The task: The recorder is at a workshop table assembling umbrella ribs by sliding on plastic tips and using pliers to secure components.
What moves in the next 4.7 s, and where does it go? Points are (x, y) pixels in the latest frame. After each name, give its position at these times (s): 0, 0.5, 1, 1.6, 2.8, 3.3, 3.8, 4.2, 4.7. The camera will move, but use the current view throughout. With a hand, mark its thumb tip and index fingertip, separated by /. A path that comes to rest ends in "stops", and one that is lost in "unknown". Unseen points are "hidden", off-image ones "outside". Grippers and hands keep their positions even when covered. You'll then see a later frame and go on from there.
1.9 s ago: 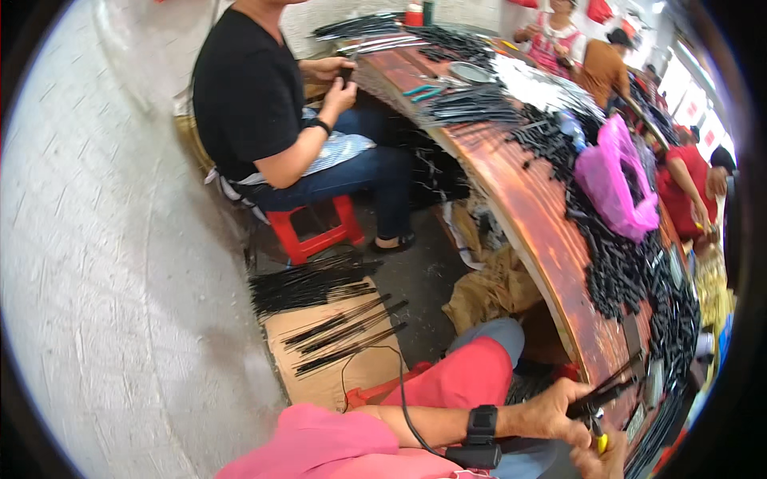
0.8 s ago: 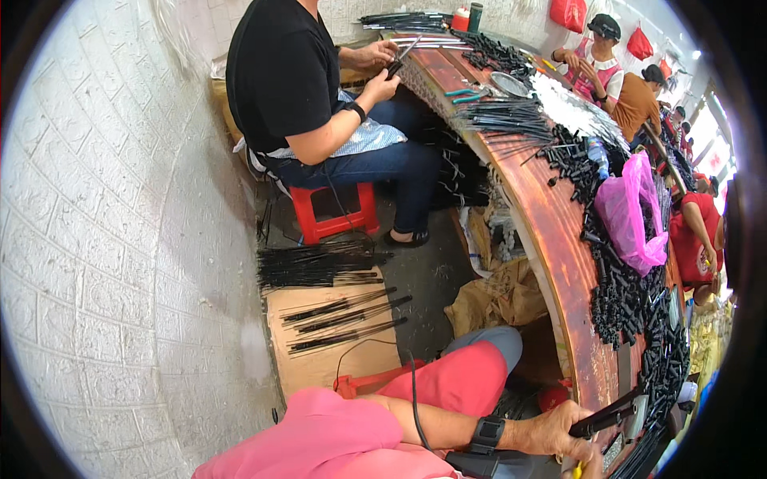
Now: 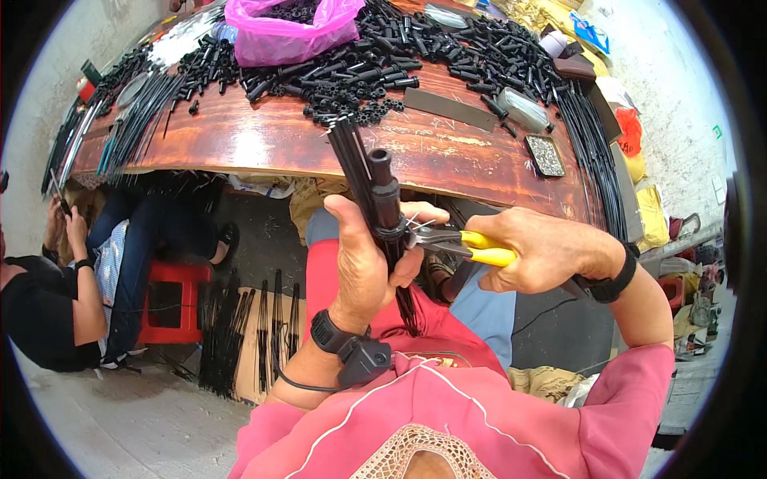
black umbrella rib bundle: (388, 234) (387, 223) (386, 224) (402, 222) hidden (375, 215) (375, 219) (385, 215) (428, 211)
yellow-handled pliers: (465, 245) (453, 231) (452, 236) (475, 205) (425, 210) (430, 208) (436, 207) (455, 199) (511, 195)
left hand: (322, 203)/(440, 218) (323, 186)/(431, 204) (324, 190)/(432, 205) (348, 182)/(439, 195) unknown
right hand: (492, 284)/(487, 253) (483, 250)/(471, 194) (477, 250)/(476, 225) (514, 216)/(513, 197) (452, 229)/(444, 175) (452, 215)/(452, 164) (460, 205)/(464, 166) (477, 198)/(479, 166) (510, 232)/(501, 191)

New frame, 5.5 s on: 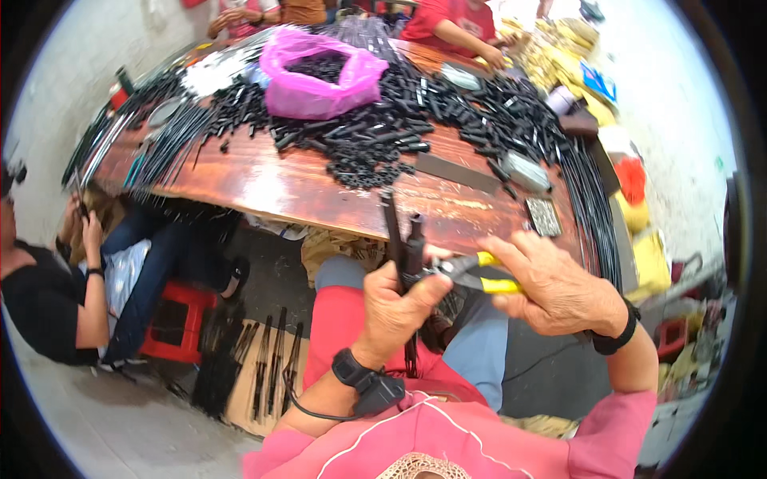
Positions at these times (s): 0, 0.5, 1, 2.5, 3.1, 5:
black umbrella rib bundle: (407, 278) (435, 302) (437, 296) (424, 276) (425, 276) (473, 246)
yellow-handled pliers: (477, 272) (496, 318) (494, 298) (481, 285) (474, 278) (554, 207)
left hand: (449, 279)/(446, 256) (474, 316)/(458, 259) (482, 322)/(458, 253) (383, 244)/(456, 255) (385, 244)/(451, 246) (460, 253)/(473, 261)
right hand: (500, 309)/(492, 252) (535, 371)/(488, 357) (517, 330)/(497, 295) (495, 318)/(482, 286) (489, 300)/(498, 246) (555, 214)/(551, 202)

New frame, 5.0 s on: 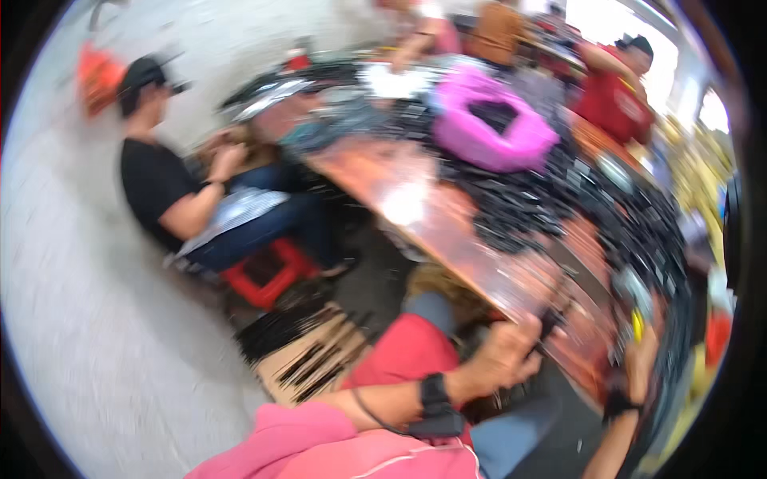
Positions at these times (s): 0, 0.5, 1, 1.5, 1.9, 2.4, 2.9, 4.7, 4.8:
black umbrella rib bundle: (542, 329) (516, 310) (502, 312) (505, 325) (505, 327) (502, 336) (512, 353) stops
yellow-handled pliers: (636, 321) (638, 309) (640, 307) (641, 310) (641, 310) (625, 326) (631, 322) (603, 350) (598, 351)
left hand: (526, 330)/(536, 344) (505, 290)/(524, 329) (483, 298)/(508, 337) (486, 306)/(506, 346) (490, 308)/(512, 343) (490, 313)/(527, 338) (506, 316)/(538, 348) (505, 327)/(548, 334) (502, 323)/(547, 333)
right hand: (635, 329)/(636, 315) (634, 310)/(634, 296) (636, 299)/(634, 284) (637, 308)/(637, 293) (633, 313)/(633, 298) (630, 336)/(630, 333) (631, 336)/(632, 328) (552, 367)/(564, 350) (551, 367)/(562, 350)

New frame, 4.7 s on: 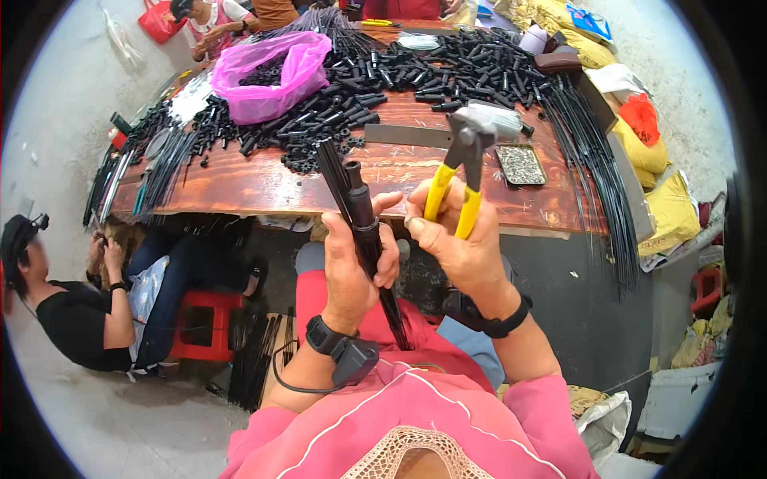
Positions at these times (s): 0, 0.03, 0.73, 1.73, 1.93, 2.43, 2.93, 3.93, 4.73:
black umbrella rib bundle: (367, 237) (366, 237) (361, 240) (362, 240) (363, 241) (344, 242) (335, 238) (335, 241) (351, 240)
yellow-handled pliers: (459, 177) (453, 182) (419, 177) (412, 187) (429, 209) (404, 203) (395, 231) (393, 244) (418, 225)
left hand: (323, 215)/(397, 200) (320, 215)/(396, 200) (311, 214)/(387, 203) (308, 214)/(385, 205) (312, 216)/(388, 206) (290, 215)/(379, 200) (283, 210)/(376, 212) (285, 211)/(373, 202) (299, 206)/(394, 207)
right hand: (412, 224)/(415, 203) (409, 224)/(410, 203) (379, 222)/(379, 207) (382, 227)/(384, 201) (386, 233)/(387, 212) (394, 231)/(399, 219) (435, 245)/(426, 214) (426, 260)/(424, 232) (470, 227)/(474, 214)

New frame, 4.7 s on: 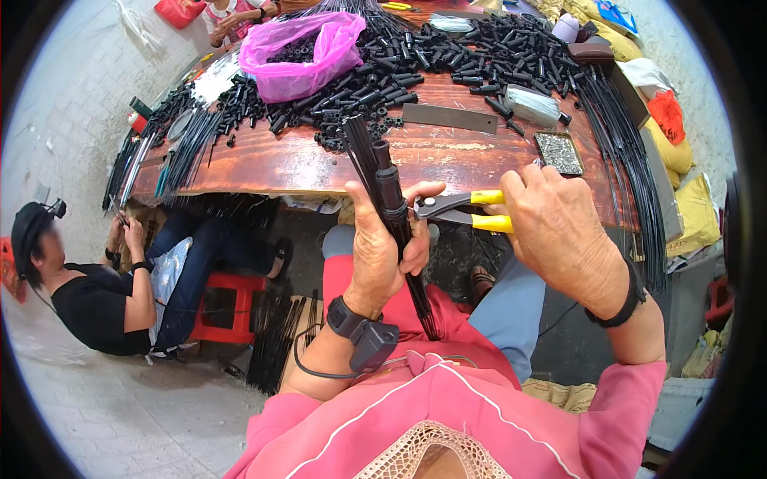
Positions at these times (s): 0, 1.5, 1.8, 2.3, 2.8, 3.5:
black umbrella rib bundle: (395, 223) (369, 221) (275, 245) (419, 280) (477, 225) (402, 200)
yellow-handled pliers: (471, 210) (471, 163) (482, 173) (482, 173) (482, 173) hidden
left hand: (342, 185)/(439, 190) (374, 181)/(380, 156) (221, 182)/(233, 139) (304, 199)/(329, 188) (425, 245)/(425, 239) (418, 145)/(421, 141)
right hand: (517, 214)/(522, 201) (472, 188)/(487, 169) (433, 337)/(430, 331) (426, 322)/(420, 254) (435, 290)/(449, 289) (444, 146)/(444, 140)

